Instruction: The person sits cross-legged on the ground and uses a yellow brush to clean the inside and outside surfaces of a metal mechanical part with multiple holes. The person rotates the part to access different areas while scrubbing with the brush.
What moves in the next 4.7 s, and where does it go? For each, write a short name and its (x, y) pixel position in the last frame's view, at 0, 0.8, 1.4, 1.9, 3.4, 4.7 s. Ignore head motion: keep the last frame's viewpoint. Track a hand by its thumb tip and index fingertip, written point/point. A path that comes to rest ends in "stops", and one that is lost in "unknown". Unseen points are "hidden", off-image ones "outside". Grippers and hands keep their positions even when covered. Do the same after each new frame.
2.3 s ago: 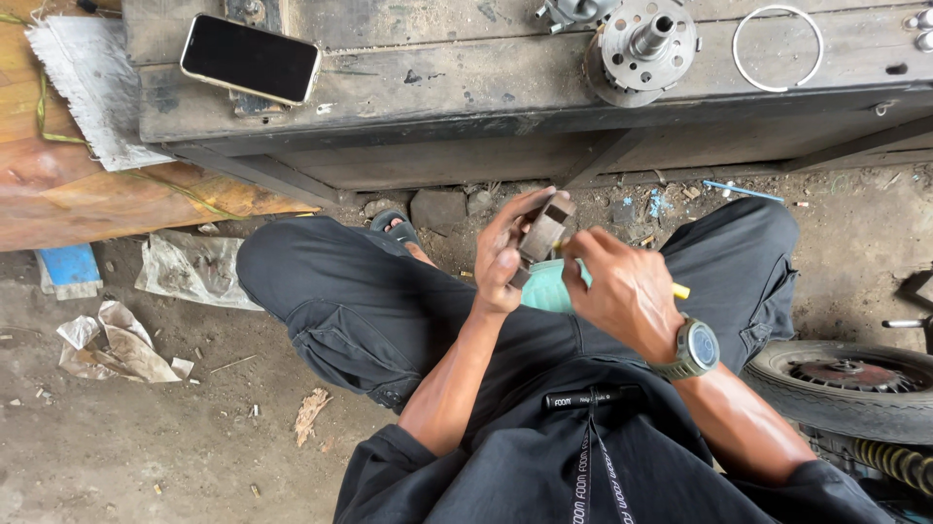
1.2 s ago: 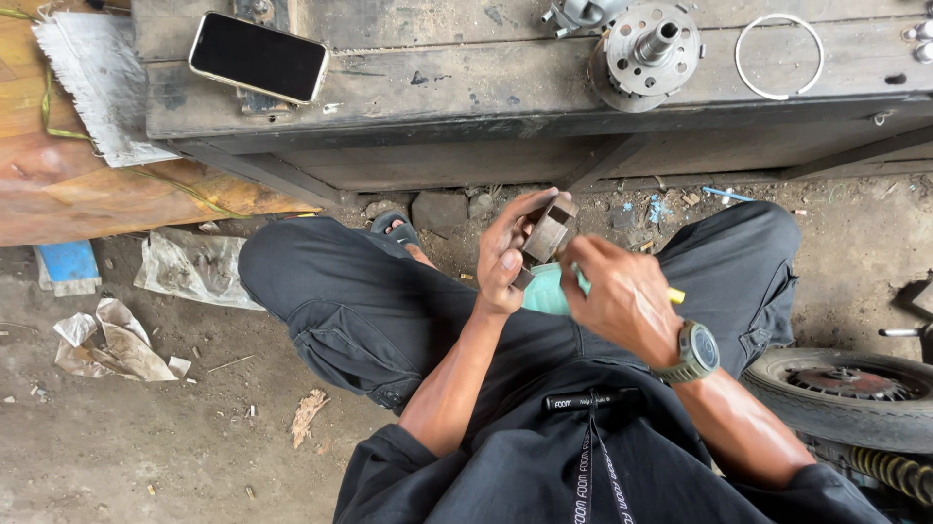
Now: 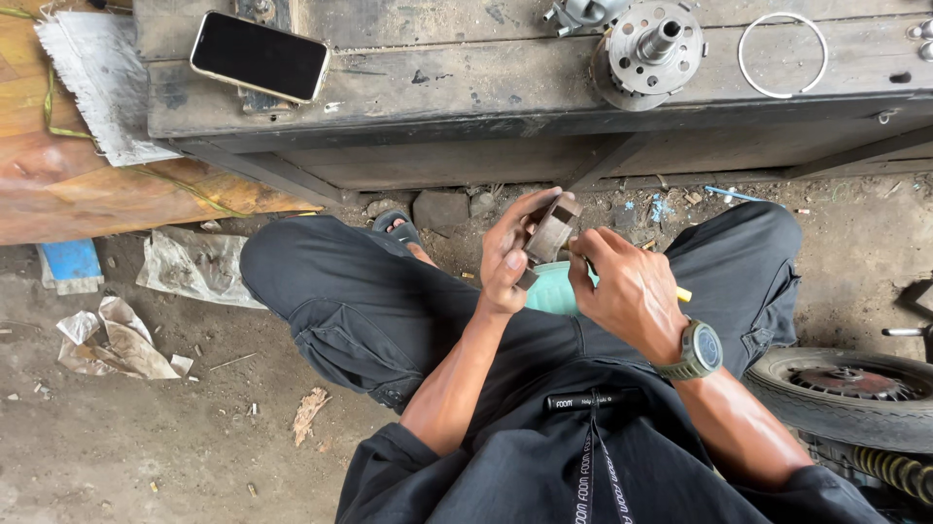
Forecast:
yellow brush: (620, 271) (615, 273) (609, 276) (607, 276) (599, 279) (617, 266)
right hand: (574, 257)/(582, 258) (568, 269)/(571, 267) (568, 273)/(571, 270) (566, 273)/(568, 269) (561, 272)/(558, 276) (569, 263)/(572, 260)

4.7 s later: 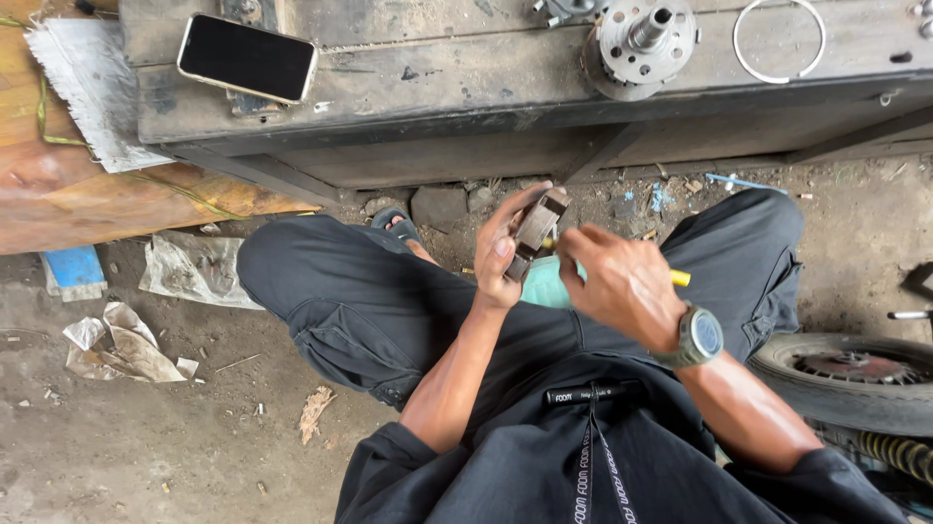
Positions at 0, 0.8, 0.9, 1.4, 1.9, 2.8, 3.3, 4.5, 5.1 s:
round metal clutch housing with holes: (535, 230) (539, 226) (541, 227) (541, 229) (543, 227) (535, 227) (529, 226) (515, 208) (519, 206)
yellow brush: (614, 261) (616, 257) (600, 269) (598, 269) (597, 271) (608, 259) (587, 270) (670, 228) (605, 223)
left hand: (508, 245)/(546, 186) (511, 245)/(543, 184) (511, 248)/(543, 185) (513, 248)/(543, 186) (515, 248)/(544, 183) (504, 253)/(533, 184) (494, 243)/(537, 181) (467, 230)/(517, 158) (483, 220)/(515, 156)
right hand: (566, 259)/(568, 256) (569, 253)/(574, 250) (561, 269)/(564, 270) (556, 272)/(559, 267) (558, 269)/(559, 270) (567, 257)/(571, 263) (565, 284)/(520, 243) (653, 212)/(650, 198) (602, 231)/(602, 216)

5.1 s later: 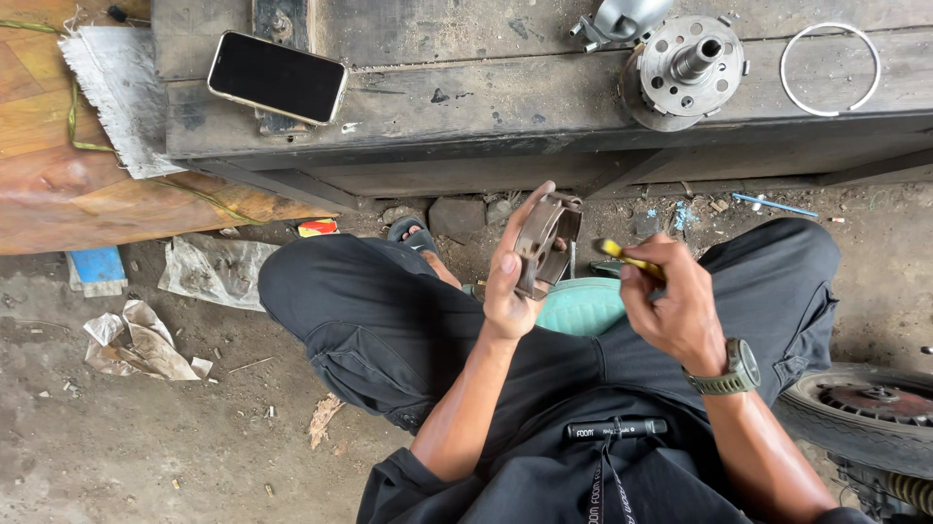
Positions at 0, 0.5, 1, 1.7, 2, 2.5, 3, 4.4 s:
round metal clutch housing with holes: (548, 243) (571, 251) (572, 249) (573, 247) (571, 247) (572, 248) (570, 247) (563, 245)
yellow brush: (636, 259) (648, 269) (646, 270) (643, 268) (634, 286) (640, 282) (647, 276) (661, 260)
left hand: (511, 258)/(545, 190) (552, 261)/(573, 199) (551, 250)/(575, 209) (548, 248)/(573, 212) (550, 247)/(572, 217) (556, 245)/(583, 229) (557, 251)/(582, 237) (537, 244)/(575, 208)
right hand: (632, 266)/(633, 251) (611, 264)/(612, 266) (607, 266)/(616, 278) (604, 259)/(614, 270) (591, 280)/(597, 286) (597, 278)/(604, 282) (609, 271)/(615, 274) (660, 259)/(659, 245)

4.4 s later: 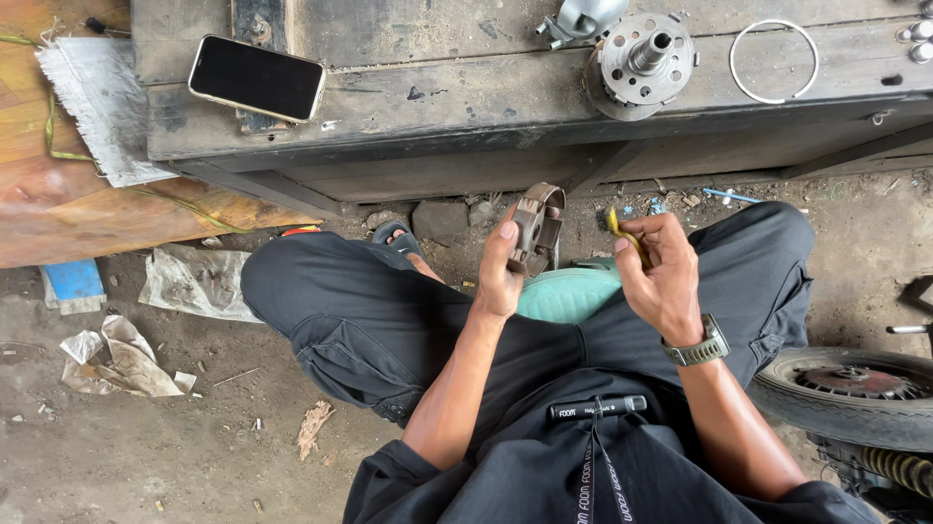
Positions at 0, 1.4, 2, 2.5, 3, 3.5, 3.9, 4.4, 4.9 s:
round metal clutch housing with holes: (536, 229) (564, 244) (562, 250) (552, 250) stops
yellow brush: (630, 242) (629, 255) (620, 267) (608, 273) stops
left hand: (511, 227)/(546, 194) (556, 239)/(572, 201) (541, 243)/(574, 216) (536, 244)/(565, 217) (534, 239)/(563, 206) (536, 243)/(560, 205) (528, 241)/(558, 207) stops
right hand: (629, 241)/(628, 227) (592, 263)/(593, 264) (576, 273)/(578, 285) (569, 274)/(567, 279) (572, 274)/(566, 273) (563, 279)/(558, 274) (575, 269)/(570, 267) stops

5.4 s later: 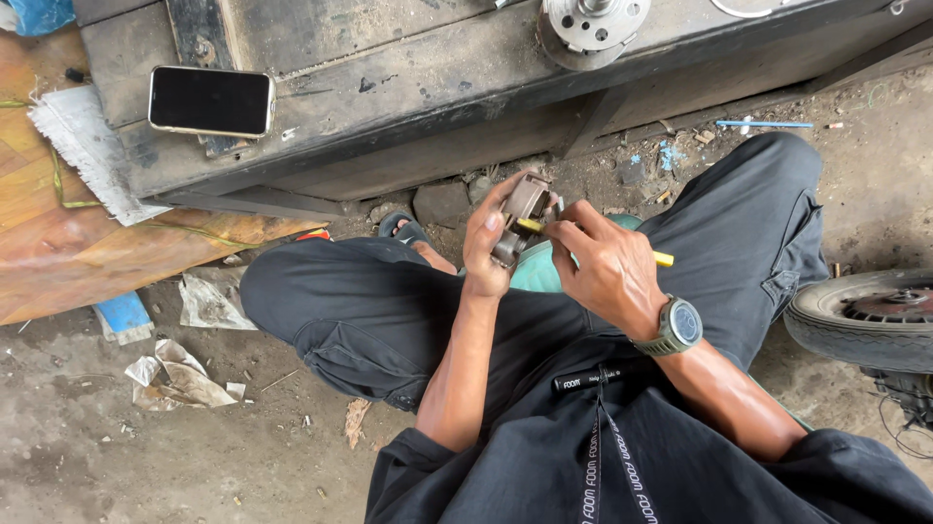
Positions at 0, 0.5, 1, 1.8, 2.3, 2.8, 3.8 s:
left hand: (497, 218)/(529, 172) (493, 215)/(525, 174) (499, 229)/(529, 173) (493, 253)/(523, 174) (485, 253)/(522, 176) (481, 250)/(521, 174) (494, 246)/(528, 175)
right hand: (557, 234)/(553, 234) (556, 233)/(552, 231) (555, 237)/(552, 232) (556, 239)/(557, 245) (554, 243)/(559, 252) (551, 252)/(559, 256) (555, 249)/(563, 249)

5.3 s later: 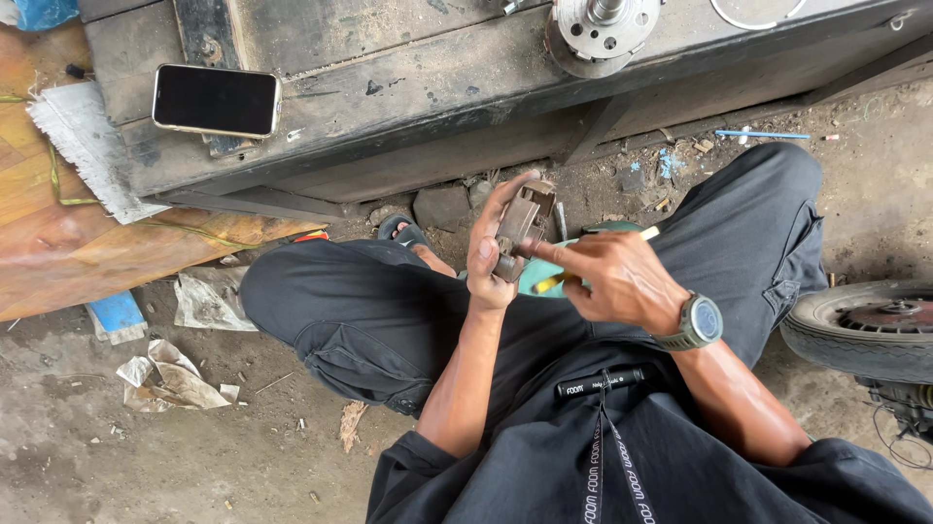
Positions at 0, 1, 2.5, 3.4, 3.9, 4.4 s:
round metal clutch housing with holes: (523, 227) (523, 218) (580, 242) (575, 246) (574, 241) (573, 249)
yellow brush: (596, 259) (605, 229) (609, 226) (607, 228) (593, 223) (600, 228)
left hand: (486, 241)/(527, 174) (502, 224)/(519, 163) (609, 306)/(558, 182) (602, 308)/(525, 172) (599, 302)/(522, 167) (594, 315)/(522, 171)
right hand: (574, 273)/(521, 239) (574, 229)/(569, 221) (589, 238)/(597, 226) (597, 224)/(592, 219) (590, 240)/(605, 219) (592, 241)/(593, 225)

